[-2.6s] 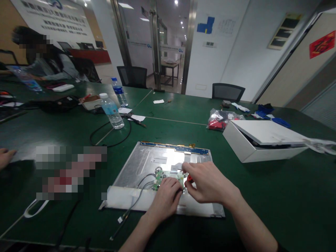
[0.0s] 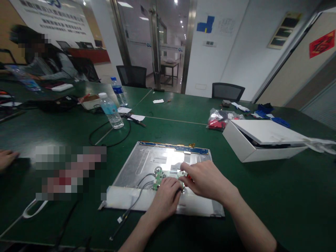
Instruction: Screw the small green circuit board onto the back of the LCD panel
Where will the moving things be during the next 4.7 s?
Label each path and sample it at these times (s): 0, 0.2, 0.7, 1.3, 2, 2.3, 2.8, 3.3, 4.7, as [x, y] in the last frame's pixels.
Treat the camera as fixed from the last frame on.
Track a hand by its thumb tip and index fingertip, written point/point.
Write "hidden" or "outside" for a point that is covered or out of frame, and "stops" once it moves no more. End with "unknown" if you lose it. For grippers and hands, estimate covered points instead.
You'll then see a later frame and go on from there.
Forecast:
screwdriver with orange and black handle: [188, 177] [188, 180] [189, 177] [188, 179] [187, 179] [186, 178] [187, 178] [187, 177] [206, 177]
left hand: [179, 192]/[183, 192] [179, 192]/[183, 192] [179, 193]/[183, 192] [180, 193]/[183, 192] [180, 193]/[183, 192] [180, 191]/[184, 191] [180, 192]/[184, 191] [180, 192]/[184, 192] [138, 180]/[134, 172]
right hand: [183, 179]/[186, 175] [181, 184]/[185, 175] [186, 181]/[185, 174] [183, 184]/[184, 171] [188, 182]/[185, 176] [185, 184]/[184, 177] [185, 181]/[184, 176] [186, 180]/[185, 176] [203, 176]/[201, 169]

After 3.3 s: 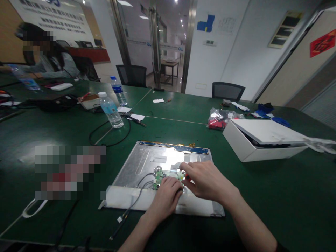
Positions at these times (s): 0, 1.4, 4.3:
silver LCD panel: [167, 176] [166, 175] [242, 201]
small green circuit board: [169, 176] [322, 219] [322, 219]
screwdriver with orange and black handle: [187, 177] [206, 176] [273, 198]
left hand: [180, 192]/[184, 192] [138, 179]/[134, 172] unknown
right hand: [186, 180]/[185, 175] [203, 176]/[201, 169] [267, 193]/[265, 195]

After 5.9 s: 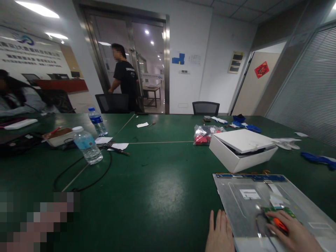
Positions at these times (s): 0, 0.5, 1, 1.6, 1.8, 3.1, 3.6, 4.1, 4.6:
silver LCD panel: [273, 215] [282, 215] [288, 216] [300, 214] [302, 213] hidden [300, 218] [259, 230] [212, 244]
screwdriver with orange and black handle: [281, 225] [303, 239] [294, 229] [270, 228] [269, 227] hidden [271, 245] outside outside
left hand: [231, 235]/[228, 218] outside/[237, 217] outside/[246, 219] outside/[256, 217] [270, 250]/[254, 219] outside outside outside/[184, 251] [163, 229]/[168, 213]
right hand: [268, 222]/[264, 215] [287, 233]/[286, 236] [290, 231]/[284, 225] [259, 219]/[261, 217] [258, 223]/[260, 218] unknown

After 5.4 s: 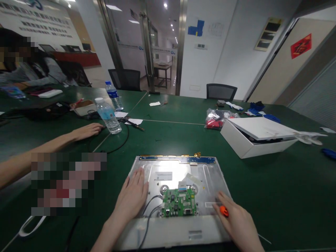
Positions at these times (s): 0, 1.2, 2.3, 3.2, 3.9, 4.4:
silver LCD panel: [176, 196] [168, 184] stops
small green circuit board: [179, 202] [179, 202] [179, 202] [179, 202] [171, 189] [172, 189]
screwdriver with orange and black handle: [225, 212] [191, 187] [196, 174] [165, 168] [189, 187] [191, 186]
left hand: [146, 184]/[144, 171] [144, 183]/[148, 182] [150, 175]/[154, 176] [155, 170]/[158, 172] [149, 188]/[155, 186] [154, 188]/[161, 182]
right hand: [218, 206]/[213, 195] [192, 188]/[187, 187] [196, 172]/[194, 172] [163, 170]/[162, 169] [192, 191]/[183, 183] [192, 189]/[183, 185]

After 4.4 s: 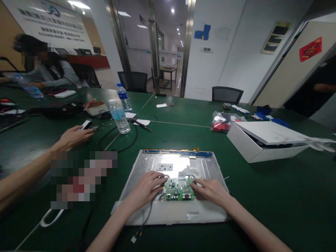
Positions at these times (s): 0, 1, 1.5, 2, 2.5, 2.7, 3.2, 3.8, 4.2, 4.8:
silver LCD panel: [176, 184] [176, 184] [176, 184] [176, 184] [177, 182] [179, 179] stops
small green circuit board: [178, 189] [179, 186] [178, 189] [180, 188] [182, 186] [183, 184] stops
screwdriver with orange and black handle: [198, 187] [202, 186] [206, 194] [205, 191] [205, 188] [207, 183] [211, 166] [187, 152] [183, 153] [183, 152]
left hand: [161, 187]/[169, 181] [164, 182]/[168, 179] [164, 193]/[167, 178] [166, 198]/[168, 178] [167, 196]/[169, 177] [170, 193]/[172, 174] [166, 161]/[167, 160] [166, 165]/[165, 166] [165, 165]/[166, 167] [167, 164]/[168, 166]
right hand: [199, 190]/[190, 185] [197, 188]/[191, 183] [195, 196]/[192, 181] [195, 193]/[192, 177] [197, 186]/[195, 177] [201, 181]/[197, 175] [203, 164]/[200, 152] [187, 142]/[180, 147] [181, 141]/[178, 151] [180, 142]/[179, 152]

